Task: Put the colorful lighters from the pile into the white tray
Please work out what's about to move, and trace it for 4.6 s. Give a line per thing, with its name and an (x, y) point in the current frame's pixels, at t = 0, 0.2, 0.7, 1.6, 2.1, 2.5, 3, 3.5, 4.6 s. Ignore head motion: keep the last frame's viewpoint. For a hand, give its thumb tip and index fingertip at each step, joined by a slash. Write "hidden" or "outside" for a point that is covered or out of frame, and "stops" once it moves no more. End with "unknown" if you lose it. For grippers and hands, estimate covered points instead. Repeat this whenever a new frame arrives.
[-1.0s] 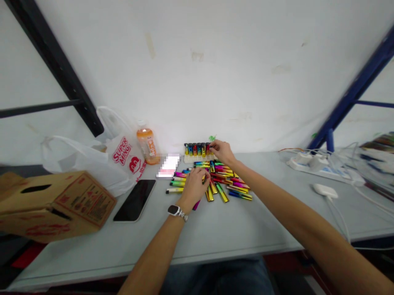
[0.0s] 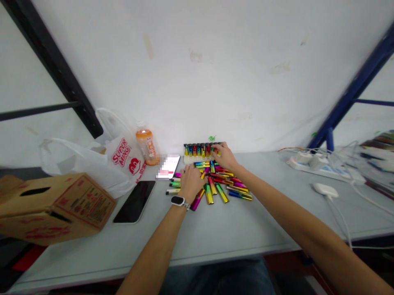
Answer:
magenta and gold lighter: hidden hidden (206, 172) (207, 163) (205, 165) (206, 172) (205, 171) (209, 172) (212, 151)
left hand: (205, 176)/(200, 176) (204, 171)/(202, 173) (204, 171)/(204, 173) (212, 165)/(210, 165) (210, 160)/(209, 168) (210, 166)/(208, 178) (210, 167)/(208, 178) (206, 163)/(212, 176) (208, 166)/(209, 171)
right hand: (213, 152)/(211, 147) (217, 156)/(214, 153) (215, 165)/(215, 165) (224, 158)/(223, 162) (216, 164)/(216, 169) (215, 167)/(214, 171) (214, 167)/(214, 172) (208, 168)/(215, 174) (212, 149)/(209, 148)

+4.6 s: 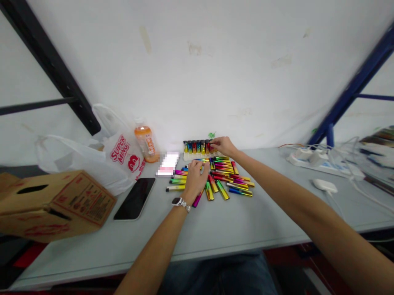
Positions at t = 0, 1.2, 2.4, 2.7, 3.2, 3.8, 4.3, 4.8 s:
green and gold lighter: hidden hidden hidden hidden hidden (218, 167) (219, 149) (219, 146)
right hand: (212, 146)/(209, 145) (224, 160)/(221, 158) unknown

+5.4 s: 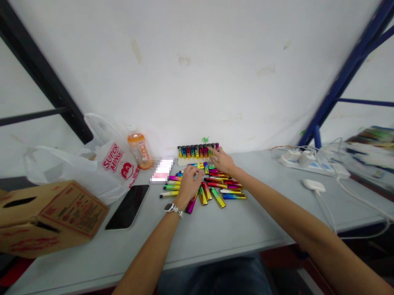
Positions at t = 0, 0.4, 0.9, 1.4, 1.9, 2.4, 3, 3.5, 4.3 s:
red and gold lighter: (212, 178) (209, 176) (201, 172) (195, 171) (194, 172) (194, 172) (197, 172) (191, 152) (194, 152)
left hand: (201, 170)/(203, 176) (199, 171)/(201, 175) (201, 163)/(203, 174) (201, 168)/(199, 177) (201, 166)/(198, 178) (199, 168)/(198, 177) (194, 164)/(200, 173) (189, 171)/(189, 174) (193, 182)/(189, 182)
right hand: (211, 158)/(208, 150) (208, 181)/(210, 179) (200, 170)/(197, 171) (208, 167)/(206, 177) (208, 166)/(204, 178) (208, 167)/(204, 179) (196, 169)/(197, 168) (191, 148)/(190, 147) (192, 152)/(191, 149)

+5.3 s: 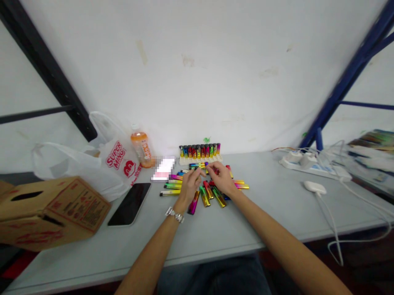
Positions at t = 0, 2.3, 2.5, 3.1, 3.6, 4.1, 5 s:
green and gold lighter: (201, 173) (194, 164) (190, 153) stops
dark silver and gold lighter: hidden hidden (179, 173) (180, 175) (181, 174) (181, 175) (192, 169)
left hand: (197, 166)/(204, 179) (187, 167)/(189, 163) (182, 167)/(183, 164) (183, 171)/(185, 172) (183, 172)/(185, 174) (183, 174)/(185, 174) (197, 165)/(199, 171)
right hand: (208, 168)/(206, 171) (192, 161)/(195, 159) (192, 150)/(190, 150) (191, 150)/(187, 151) (191, 157)/(186, 149) (195, 176)/(196, 173) (206, 172)/(207, 179)

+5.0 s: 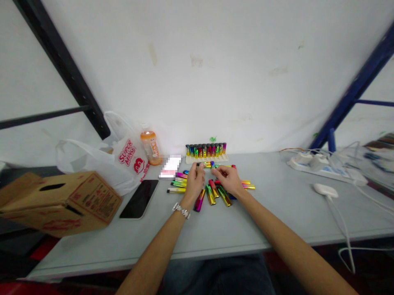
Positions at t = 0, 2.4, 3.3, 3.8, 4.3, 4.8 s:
dark silver and gold lighter: (198, 167) (204, 172) (204, 153) stops
left hand: (204, 164)/(205, 169) (202, 166)/(209, 177) (193, 172)/(200, 172) (193, 171)/(199, 171) (200, 166)/(196, 165) unknown
right hand: (212, 170)/(213, 177) (206, 171)/(208, 169) (206, 151)/(203, 149) (204, 171)/(203, 166) (200, 172)/(202, 173) (212, 167)/(213, 173)

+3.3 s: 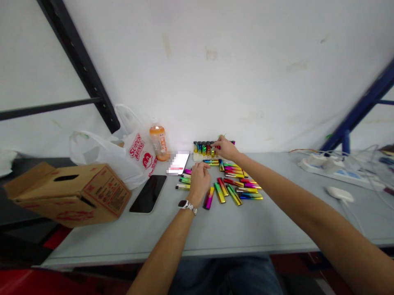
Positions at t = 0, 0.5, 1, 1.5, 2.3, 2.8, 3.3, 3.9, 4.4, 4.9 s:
green and gold lighter: (214, 165) (212, 163) (210, 162) (211, 165) (214, 170) (212, 170) (217, 170) (218, 157) (209, 149) (209, 150)
left hand: (203, 169)/(210, 169) (203, 168)/(209, 168) (211, 162)/(207, 162) unknown
right hand: (215, 148)/(212, 146) (214, 168)/(212, 163) (211, 169)/(212, 170) (224, 164)/(224, 170) (222, 168)/(223, 177) (221, 166)/(220, 175) (219, 166)/(222, 175) (216, 157)/(217, 155) (209, 148)/(208, 146) (209, 146)/(209, 145)

